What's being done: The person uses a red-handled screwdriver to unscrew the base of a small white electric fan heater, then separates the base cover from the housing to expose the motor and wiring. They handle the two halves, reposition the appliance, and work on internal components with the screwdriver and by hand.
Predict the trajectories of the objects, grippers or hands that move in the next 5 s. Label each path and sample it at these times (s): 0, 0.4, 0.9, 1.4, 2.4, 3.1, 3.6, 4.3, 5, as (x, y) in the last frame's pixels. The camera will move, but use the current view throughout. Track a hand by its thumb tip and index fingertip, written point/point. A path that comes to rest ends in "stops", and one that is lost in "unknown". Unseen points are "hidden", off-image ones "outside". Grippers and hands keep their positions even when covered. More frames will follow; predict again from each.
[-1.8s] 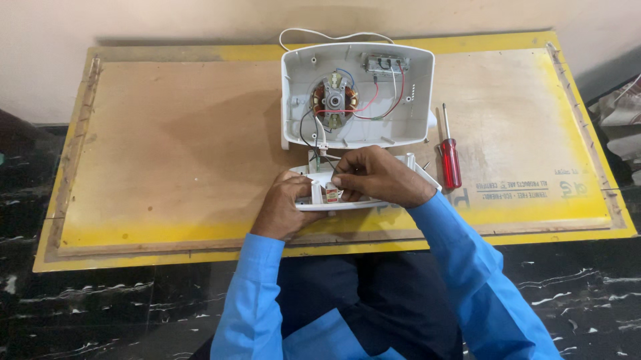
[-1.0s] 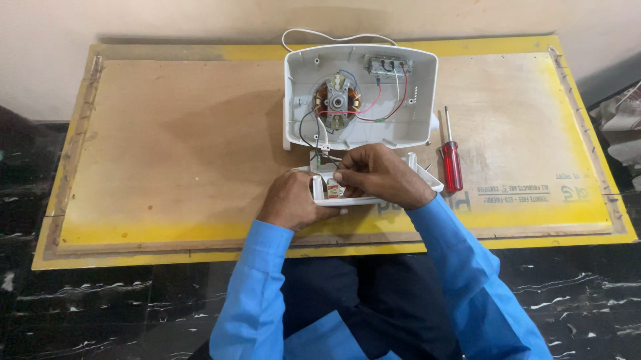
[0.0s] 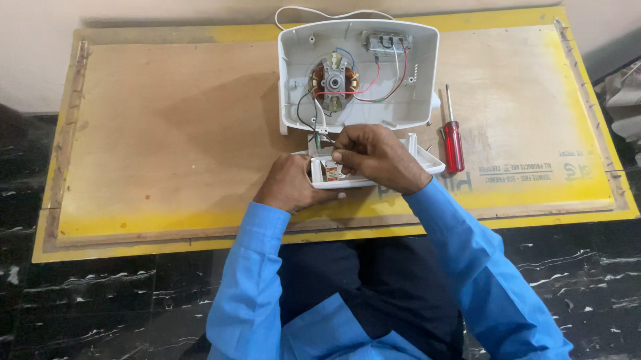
right hand: (334, 157)/(340, 161) (334, 156)/(337, 157) (335, 155)/(338, 156) (337, 150)/(340, 156) (340, 149)/(337, 154) (338, 152)/(336, 157) (337, 156)/(336, 161) (338, 165)/(334, 170) (342, 178)/(333, 170)

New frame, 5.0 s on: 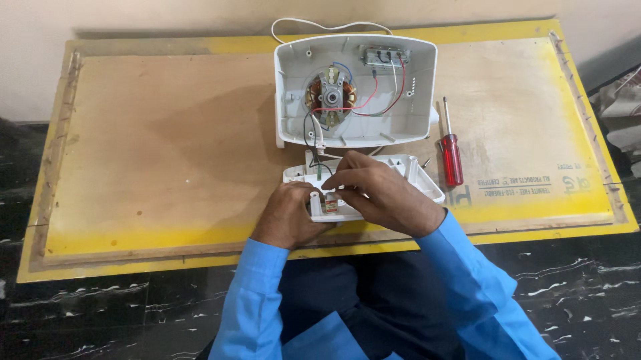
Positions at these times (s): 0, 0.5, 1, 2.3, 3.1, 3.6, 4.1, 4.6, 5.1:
white plastic base cover: (361, 193) (357, 192) (358, 190) (361, 186) (361, 184) stops
left hand: (337, 217)/(329, 194) (337, 219)/(322, 203) (336, 213)/(321, 200) (327, 212)/(322, 202) (320, 203)/(320, 193) (326, 193)/(323, 183) stops
right hand: (339, 199)/(329, 190) (334, 197)/(335, 194) (330, 197)/(336, 191) (342, 232)/(347, 204) (337, 211)/(346, 201) (338, 213)/(350, 203) stops

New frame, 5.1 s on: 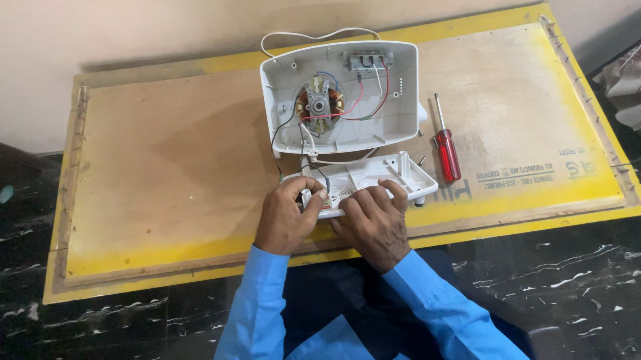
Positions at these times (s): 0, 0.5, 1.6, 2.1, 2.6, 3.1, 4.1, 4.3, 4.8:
white plastic base cover: (357, 183) (358, 186) (355, 191) (360, 194) (356, 196) (353, 203) stops
red-handled screwdriver: (444, 138) (444, 138) (444, 138) (444, 138) (444, 138) (444, 138) (444, 138) (438, 139) (507, 130)
black wire with connector: (303, 166) (303, 166) (303, 166) (303, 166) (303, 166) (307, 189) stops
left hand: (322, 195)/(318, 192) (327, 206)/(315, 195) (325, 227)/(276, 181) (326, 228)/(286, 186) (322, 223)/(282, 186) (321, 227)/(280, 191) stops
right hand: (336, 216)/(346, 207) (338, 224)/(345, 208) (352, 233)/(347, 214) (367, 223)/(367, 212) (341, 213)/(332, 196) (337, 223)/(328, 220) (445, 165)/(464, 158) (444, 170)/(457, 164) (550, 155)/(545, 151)

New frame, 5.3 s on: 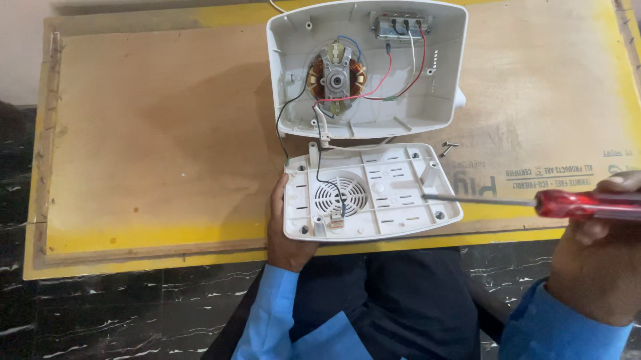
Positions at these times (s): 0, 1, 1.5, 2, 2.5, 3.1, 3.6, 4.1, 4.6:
white plastic base cover: (369, 193) (366, 196) (362, 194) (367, 198) (373, 205) (369, 201) (360, 190) (357, 186) (368, 188)
red-handled screwdriver: (549, 204) (411, 161) (358, 142) (361, 156) (394, 188) (362, 166) (368, 165) (406, 178) (389, 266)
left hand: (331, 217)/(285, 175) (335, 225)/(286, 180) (337, 224)/(286, 179) (318, 216)/(294, 192) (306, 218)/(297, 201) (311, 212)/(294, 195) (324, 220)/(285, 183) (330, 232)/(276, 185) (338, 231)/(309, 189)
right hand: (618, 196)/(592, 192) (479, 180)/(502, 177) (466, 157)/(460, 163) (455, 169)/(439, 162) (468, 189)/(458, 188) (455, 174)/(439, 171) (458, 171)/(445, 163) (479, 194)/(493, 187) (448, 258)/(475, 239)

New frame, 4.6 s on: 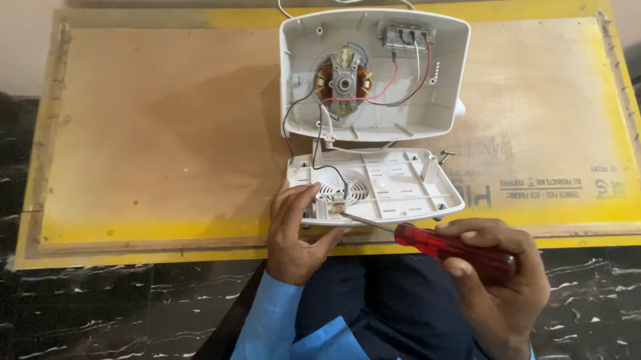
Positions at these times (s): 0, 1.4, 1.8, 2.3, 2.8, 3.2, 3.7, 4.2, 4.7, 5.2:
red-handled screwdriver: (413, 236) (378, 251) (388, 242) (409, 236) (408, 234) (410, 232) (412, 214) (418, 212) (419, 221) (420, 218)
left hand: (341, 228)/(317, 185) (341, 229)/(321, 198) (343, 223)/(322, 194) (342, 223)/(320, 195) (340, 225)/(317, 193) (340, 225)/(318, 195) stops
right hand: (449, 253)/(475, 237) (388, 281)/(418, 254) (401, 270)/(439, 247) (427, 261)/(467, 240) (435, 251)/(467, 234) (439, 249)/(467, 232) (450, 226)/(472, 213) (458, 214)/(476, 205) (469, 232)/(492, 225) (468, 229)/(492, 222)

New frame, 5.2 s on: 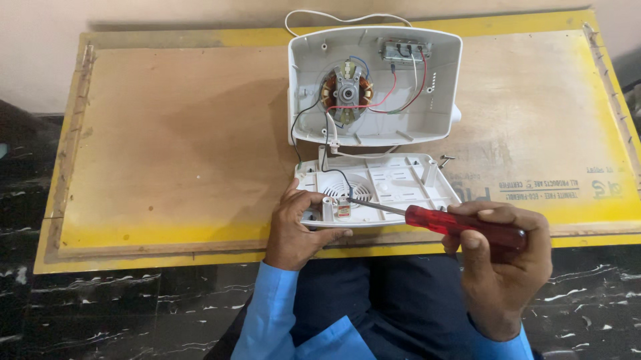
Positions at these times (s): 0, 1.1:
red-handled screwdriver: (423, 217) (525, 195)
right hand: (469, 225)/(491, 219) (530, 219)/(540, 222)

